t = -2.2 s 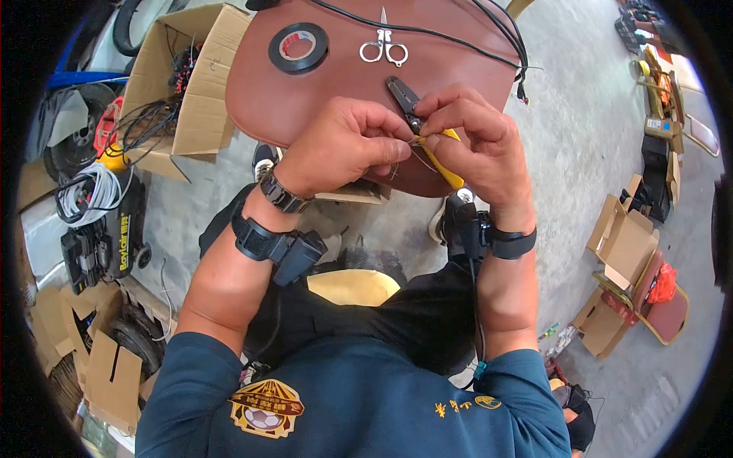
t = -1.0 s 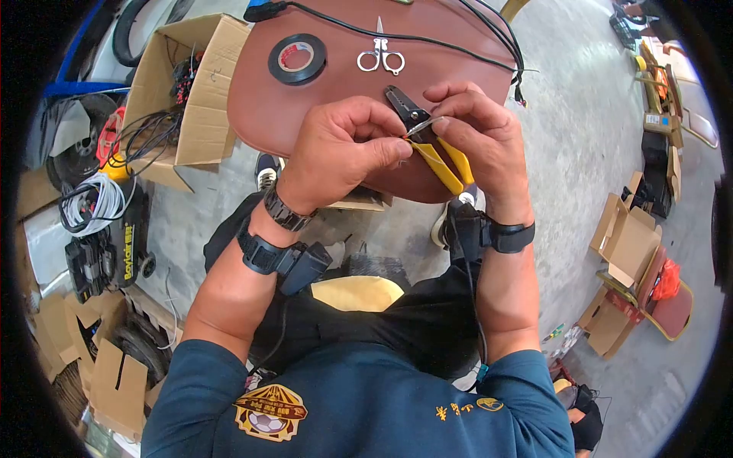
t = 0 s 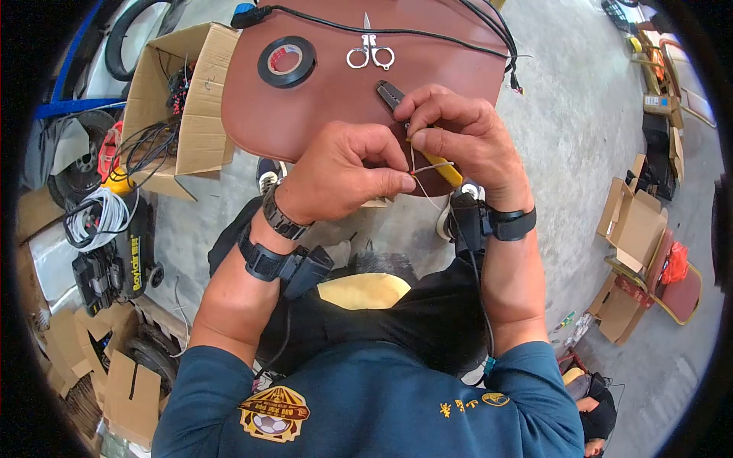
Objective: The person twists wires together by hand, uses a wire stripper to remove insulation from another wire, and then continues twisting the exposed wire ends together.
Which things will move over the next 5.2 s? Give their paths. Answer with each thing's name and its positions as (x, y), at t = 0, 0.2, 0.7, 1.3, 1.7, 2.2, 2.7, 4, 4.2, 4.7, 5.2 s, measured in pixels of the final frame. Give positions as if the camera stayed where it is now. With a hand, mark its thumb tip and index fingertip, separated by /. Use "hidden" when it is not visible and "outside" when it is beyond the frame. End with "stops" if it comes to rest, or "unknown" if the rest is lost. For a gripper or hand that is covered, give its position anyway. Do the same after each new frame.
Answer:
black cable with exposed wire ends: (412, 172) (407, 152) (403, 131) (392, 115) (385, 117) (386, 124) (382, 121) (390, 109) stops
left hand: (409, 186)/(403, 176) (404, 164)/(397, 154) (402, 138)/(393, 131) (386, 112)/(389, 102) (375, 105)/(379, 103) (376, 96)/(383, 103) (355, 91)/(368, 104) (390, 120)/(384, 106) (389, 119)/(385, 107) (386, 113)/(384, 108) (389, 120)/(386, 112)
right hand: (420, 140)/(414, 134) (427, 114)/(417, 103) (416, 117)/(415, 113) (412, 120)/(409, 113) (415, 115)/(409, 110) (417, 119)/(414, 113) (417, 118)/(416, 113) (424, 110)/(421, 103) stops

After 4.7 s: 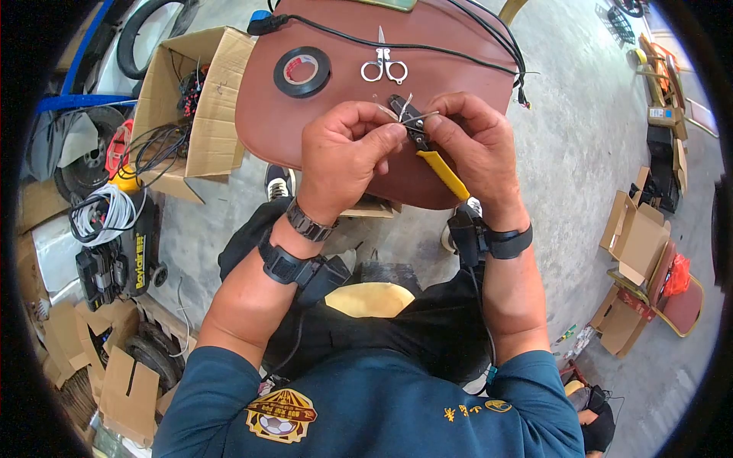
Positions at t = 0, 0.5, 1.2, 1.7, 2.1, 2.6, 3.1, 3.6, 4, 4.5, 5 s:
yellow-handled wire stripper: (421, 142) (421, 142) (421, 142) (421, 142) (421, 142) (421, 142) (421, 142) (421, 142) (421, 127) (433, 137) (469, 137)
black cable with exposed wire ends: (402, 124) (404, 127) (407, 124) (406, 121) (393, 107) (390, 106) (388, 105) (381, 106) (341, 77) (345, 89) (316, 64)
left hand: (400, 128)/(397, 123) (402, 134)/(399, 127) (400, 131)/(401, 133) (399, 132)/(400, 125) (380, 115)/(384, 109) (380, 117)/(381, 109) (378, 112)/(378, 108) (382, 114)/(381, 113) (340, 86)/(350, 89) (349, 101)/(344, 84) (316, 76)/(321, 64)
right hand: (430, 123)/(429, 116) (432, 123)/(428, 118) (460, 101)/(454, 89) (432, 120)/(425, 113) (424, 119)/(423, 89) (399, 129)/(396, 125) (416, 127)/(409, 126) (403, 139)/(406, 144) (429, 141)/(435, 143) (443, 155)/(451, 131) (447, 152)/(425, 115)

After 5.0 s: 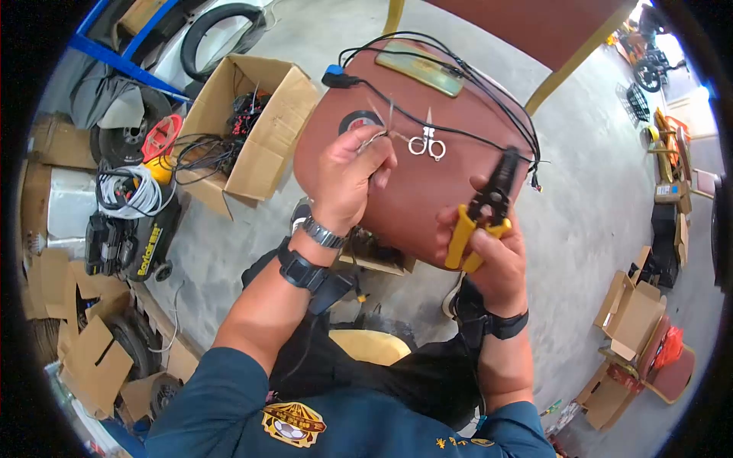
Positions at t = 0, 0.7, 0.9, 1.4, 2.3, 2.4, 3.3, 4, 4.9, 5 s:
yellow-handled wire stripper: (487, 212) (435, 209) (438, 209) (445, 205) (445, 207) stops
black cable with exposed wire ends: (386, 134) (414, 155) (421, 163) (426, 187) (432, 196) stops
left hand: (385, 144)/(389, 135) (401, 164)/(412, 150) (405, 171)/(421, 159) (412, 185)/(428, 177) (411, 191)/(427, 184) (412, 191)/(427, 185) (409, 189)/(426, 179) (405, 185)/(420, 180) (426, 202)/(427, 191) (424, 200)/(425, 189)
right hand: (470, 221)/(458, 191) (433, 230)/(429, 211) (436, 232)/(431, 211) (444, 228)/(432, 212) (444, 229)/(428, 216) (445, 230)/(427, 218) (440, 230)/(426, 217) (440, 227)/(426, 225) (435, 225)/(426, 215) (434, 225)/(427, 216)

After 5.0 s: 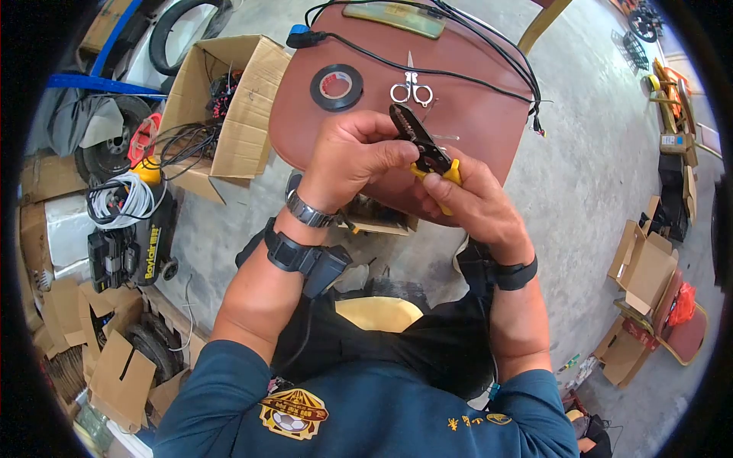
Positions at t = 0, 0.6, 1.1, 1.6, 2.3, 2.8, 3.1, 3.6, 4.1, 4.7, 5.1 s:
left hand: (410, 150)/(411, 138) (413, 151)/(412, 138) (411, 153)/(412, 141) (411, 151)/(409, 141) (407, 156)/(411, 141) (405, 154)/(407, 137) (402, 147)/(409, 126) (402, 150)/(412, 123) (406, 152)/(413, 120) (406, 154)/(412, 127) (403, 155)/(411, 130)
right hand: (427, 177)/(418, 169) (428, 186)/(421, 174) (434, 184)/(424, 171) (434, 189)/(423, 176) (429, 187)/(420, 178) (427, 187)/(423, 183) (431, 183)/(427, 179) (435, 186)/(428, 176) (437, 186)/(432, 181) stops

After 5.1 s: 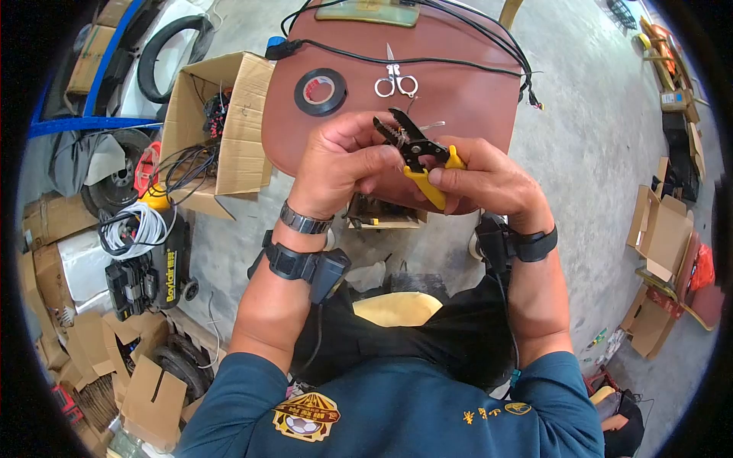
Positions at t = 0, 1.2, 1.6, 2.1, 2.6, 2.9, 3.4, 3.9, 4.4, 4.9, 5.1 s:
yellow-handled wire stripper: (423, 152) (419, 150) (420, 149) (420, 159) (411, 176) (411, 181) (436, 148) (434, 145) (454, 114) (452, 110) (445, 118)
black cable with exposed wire ends: (401, 140) (392, 144) (393, 143) (390, 155) (373, 179) (352, 183) (362, 198) (348, 183) (376, 119) (389, 101) (374, 101)
left hand: (390, 150)/(394, 123) (384, 144)/(393, 124) (392, 150)/(394, 126) (392, 164)/(391, 134) (375, 185)/(378, 166) (378, 205)/(380, 194) (368, 219)/(365, 214) (378, 200)/(372, 191) (379, 129)/(375, 118) (382, 106)/(384, 108) (363, 103)/(369, 114)
right hand: (429, 173)/(424, 173) (423, 170)/(420, 170) (422, 170)/(424, 165) (423, 181)/(416, 169) (416, 196)/(416, 190) (416, 199)/(412, 199) (437, 171)/(424, 167) (434, 166)/(425, 164) (450, 133)/(438, 125) (448, 127)/(436, 122) (440, 134)/(429, 131)

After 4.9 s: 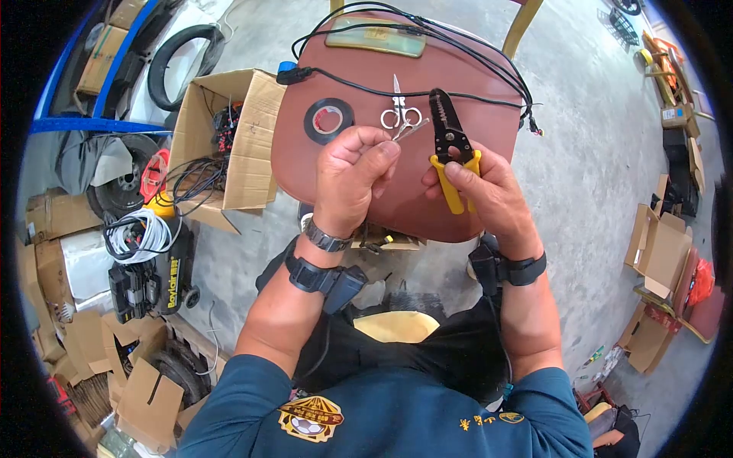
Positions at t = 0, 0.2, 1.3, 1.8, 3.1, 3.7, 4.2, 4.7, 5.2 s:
yellow-handled wire stripper: (452, 149) (445, 157) (432, 165) (425, 175) (433, 164) (435, 161) (438, 160) (437, 162) (436, 167)
black cable with exposed wire ends: (394, 140) (380, 140) (348, 132) (365, 137) (371, 145) (376, 142) (377, 145) stops
left hand: (387, 145)/(389, 146) (370, 142)/(375, 152) (347, 138)/(349, 128) (361, 143)/(372, 140) (376, 146)/(384, 142) (376, 148)/(386, 143) (378, 150)/(387, 144) stops
right hand: (448, 166)/(437, 160) (441, 173)/(431, 168) (428, 180)/(420, 178) (424, 191)/(421, 190) (434, 179)/(425, 179) (434, 178)/(428, 177) (437, 174)/(430, 178) (438, 176)/(429, 176) (436, 184)/(424, 178)

